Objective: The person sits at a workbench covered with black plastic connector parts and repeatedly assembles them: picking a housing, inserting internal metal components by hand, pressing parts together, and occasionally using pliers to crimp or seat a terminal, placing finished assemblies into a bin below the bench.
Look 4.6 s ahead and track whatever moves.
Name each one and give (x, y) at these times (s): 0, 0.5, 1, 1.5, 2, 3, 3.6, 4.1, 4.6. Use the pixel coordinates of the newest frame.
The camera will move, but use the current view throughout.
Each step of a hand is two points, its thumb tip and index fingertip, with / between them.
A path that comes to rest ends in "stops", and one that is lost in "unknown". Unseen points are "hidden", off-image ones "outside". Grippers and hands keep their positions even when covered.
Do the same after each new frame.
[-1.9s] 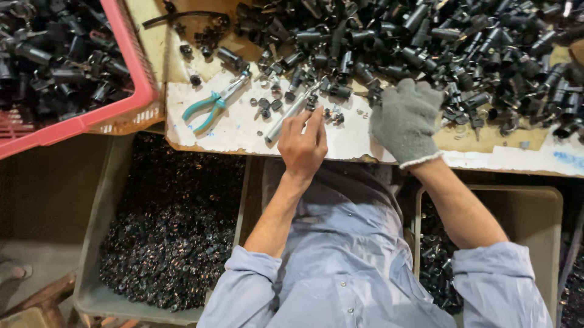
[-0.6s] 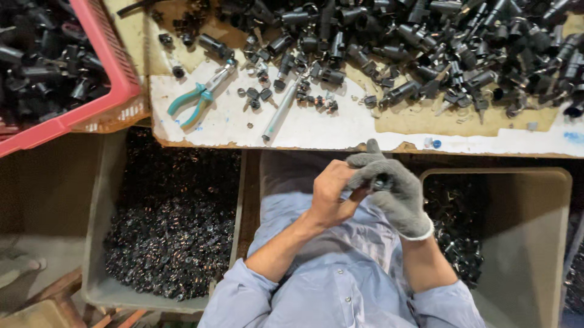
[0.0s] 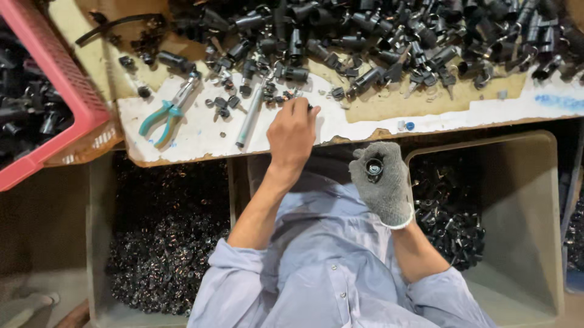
black cylindrical lock housing with keys: (374, 168) (359, 175) (359, 180) (354, 183) (361, 182) hidden hidden hidden hidden
black cylindrical lock housing with keys: (367, 80) (367, 80) (367, 80) (367, 80) (367, 80) (368, 84) (341, 116) (298, 159) hidden
small round black contact insert: hidden hidden (345, 176) (350, 175) (354, 175) (272, 126) (283, 117) stops
left hand: (317, 110)/(305, 107) (362, 176)/(345, 168) (337, 181)/(337, 174) (351, 185)/(352, 178) (339, 176)/(340, 167) (283, 123)/(275, 114) (290, 117)/(282, 108) (294, 118)/(286, 108) (300, 117)/(290, 106)
right hand: (355, 164)/(368, 154) (342, 175)/(349, 160) (340, 180)/(355, 161) (342, 181)/(349, 154) (351, 182)/(352, 154) (361, 90)/(375, 78) (317, 106)/(334, 111) (310, 167)/(295, 148) (172, 103)/(142, 41)

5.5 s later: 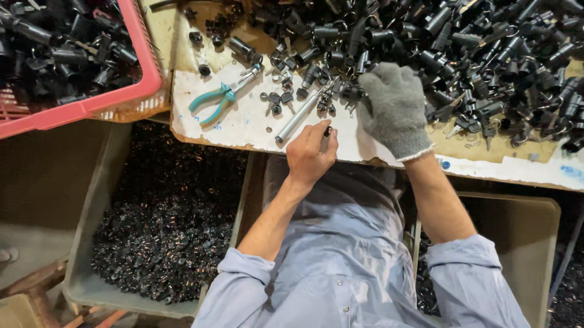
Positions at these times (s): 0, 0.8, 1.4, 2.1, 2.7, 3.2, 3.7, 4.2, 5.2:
black cylindrical lock housing with keys: (353, 92) (392, 157) (397, 175) hidden hidden hidden hidden hidden hidden
black cylindrical lock housing with keys: hidden hidden hidden hidden hidden (424, 115) (424, 115) (435, 113) (402, 167)
small round black contact insert: (328, 130) (326, 126) (332, 123) hidden hidden (321, 126) (320, 128) (312, 130) (319, 128)
left hand: (334, 131)/(329, 122) (333, 126)/(328, 116) (337, 123)/(332, 114) (340, 113)/(333, 111) (335, 116)/(327, 106) (329, 122)/(322, 116) (325, 126)/(320, 121) (318, 126)/(311, 119) (334, 120)/(325, 116)
right hand: (363, 100)/(365, 76) (364, 140)/(392, 138) (370, 149)/(387, 154) (195, 41)/outside (398, 135)/(401, 127) (396, 140)/(402, 133) (395, 143)/(401, 137) (418, 107)/(440, 90) (376, 157)/(398, 149)

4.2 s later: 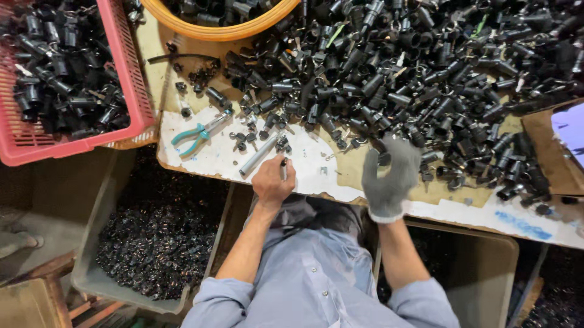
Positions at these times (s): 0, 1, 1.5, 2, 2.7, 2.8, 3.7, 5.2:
black cylindrical lock housing with keys: (384, 158) (345, 205) (349, 227) (313, 232) hidden hidden hidden hidden
black cylindrical lock housing with keys: hidden hidden hidden hidden hidden hidden (425, 124) (353, 229)
small round black contact insert: (284, 162) (287, 162) (281, 167) (281, 175) (282, 187) (282, 188) hidden (280, 184)
left hand: (290, 158)/(283, 152) (300, 156)/(293, 152) (295, 167)/(291, 164) (314, 233)/(314, 226) (309, 202)/(310, 195) (299, 181)/(299, 176) (302, 160)/(300, 156) (275, 178)/(279, 178)
right hand: (369, 151)/(383, 141) (322, 195)/(337, 192) (333, 207)/(340, 214) (309, 239)/(314, 213) (366, 243)/(365, 229) (382, 245)/(380, 238) (408, 113)/(415, 119) (358, 221)/(350, 229)

